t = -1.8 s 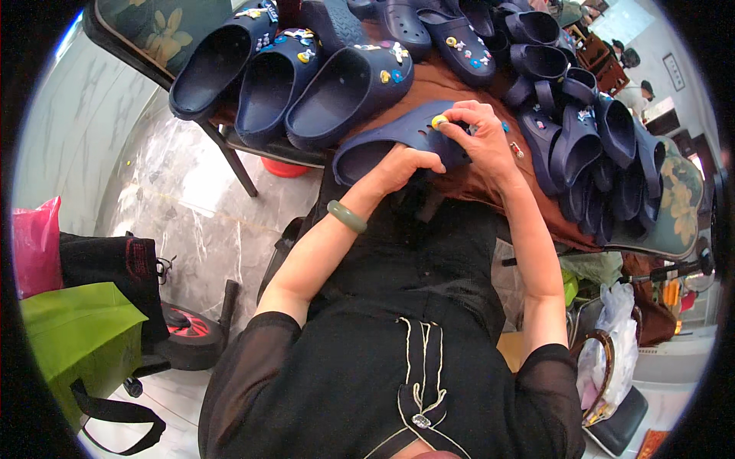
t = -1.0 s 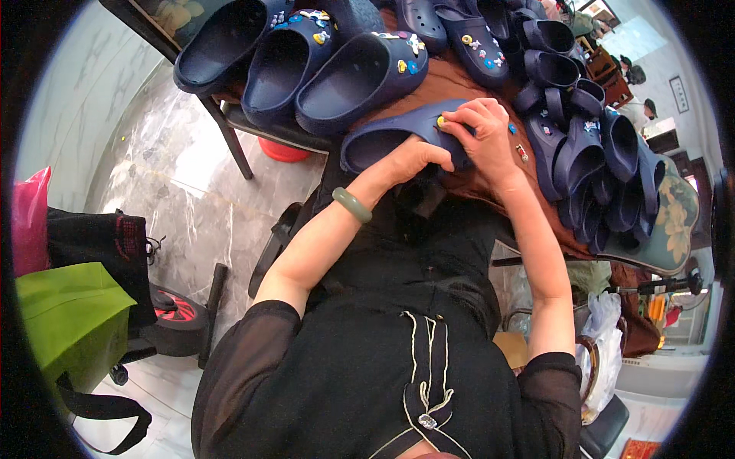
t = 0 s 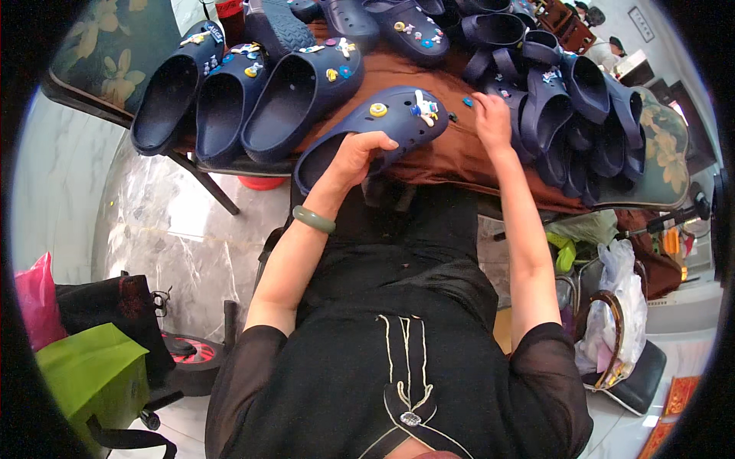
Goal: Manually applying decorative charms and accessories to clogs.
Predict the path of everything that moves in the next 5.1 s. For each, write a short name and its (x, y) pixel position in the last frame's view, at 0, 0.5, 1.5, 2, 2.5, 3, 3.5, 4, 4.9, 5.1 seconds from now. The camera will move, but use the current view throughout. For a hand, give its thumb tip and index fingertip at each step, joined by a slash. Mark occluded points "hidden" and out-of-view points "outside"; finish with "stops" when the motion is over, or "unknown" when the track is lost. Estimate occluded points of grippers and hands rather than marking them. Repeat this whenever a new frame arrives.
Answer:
black and white charm: (459, 123) (441, 122) (413, 134) (412, 136) (417, 128) (404, 145) stops
multicolored charm: (452, 117) (452, 117) (452, 117) (452, 117) (452, 117) (452, 117) (452, 117) (452, 117) (408, 126) (410, 128)
left hand: (389, 142)/(395, 126) (385, 130)/(395, 120) (383, 153)/(398, 137) (385, 154)/(401, 136) (387, 131)/(397, 123) (385, 128)/(392, 127) (398, 134)/(398, 139) (400, 147)/(394, 142) (402, 141)/(402, 135) (404, 143)/(406, 136)
right hand: (472, 101)/(473, 98) (443, 130)/(440, 123) (420, 134)/(427, 96) (418, 133)/(428, 96) (419, 133)/(425, 126) (404, 150)/(408, 149) (398, 144)/(418, 149) (453, 114)/(453, 112) (415, 142)/(414, 132) (416, 142)/(416, 132)

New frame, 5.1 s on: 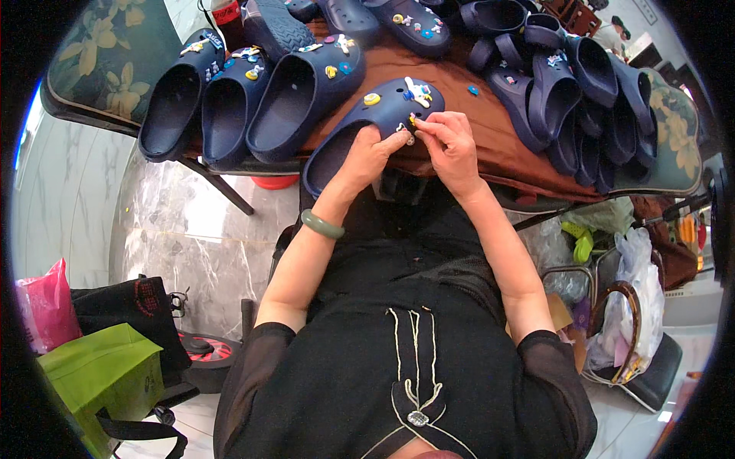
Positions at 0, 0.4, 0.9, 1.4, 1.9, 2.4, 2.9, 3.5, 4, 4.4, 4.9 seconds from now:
blue flower charm: (473, 91) (473, 91) (473, 91) (473, 91) (466, 98) (460, 104) (419, 121) stops
right hand: (421, 133)/(420, 123) (422, 137)/(418, 125) (422, 150)/(416, 130) (421, 148)/(413, 128) (467, 99)/(465, 86) (459, 108)/(459, 102) (429, 132)/(427, 120) (427, 137)/(423, 118) (422, 125)/(431, 119) (426, 124)/(434, 125) (416, 126)/(436, 105)

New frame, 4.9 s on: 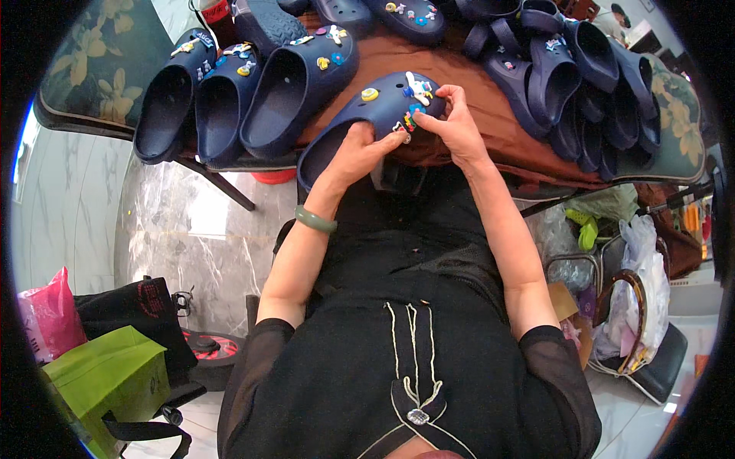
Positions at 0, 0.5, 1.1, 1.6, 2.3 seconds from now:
black and white charm: (403, 134) (399, 131) (394, 143) (394, 132) (403, 112)
multicolored charm: (409, 122) (405, 121) (400, 127) (397, 116) (403, 99)
blue flower charm: (417, 110) (413, 110) (411, 118) (412, 107) (416, 87)
left hand: (404, 137)/(404, 120) (404, 134)/(403, 118) (407, 136)/(398, 118) (398, 116)/(393, 104) (396, 87)/(402, 85)
right hand: (413, 114)/(433, 92) (413, 109)/(436, 90) (405, 119)/(428, 88) (416, 103)/(428, 85) (448, 100)/(451, 84)

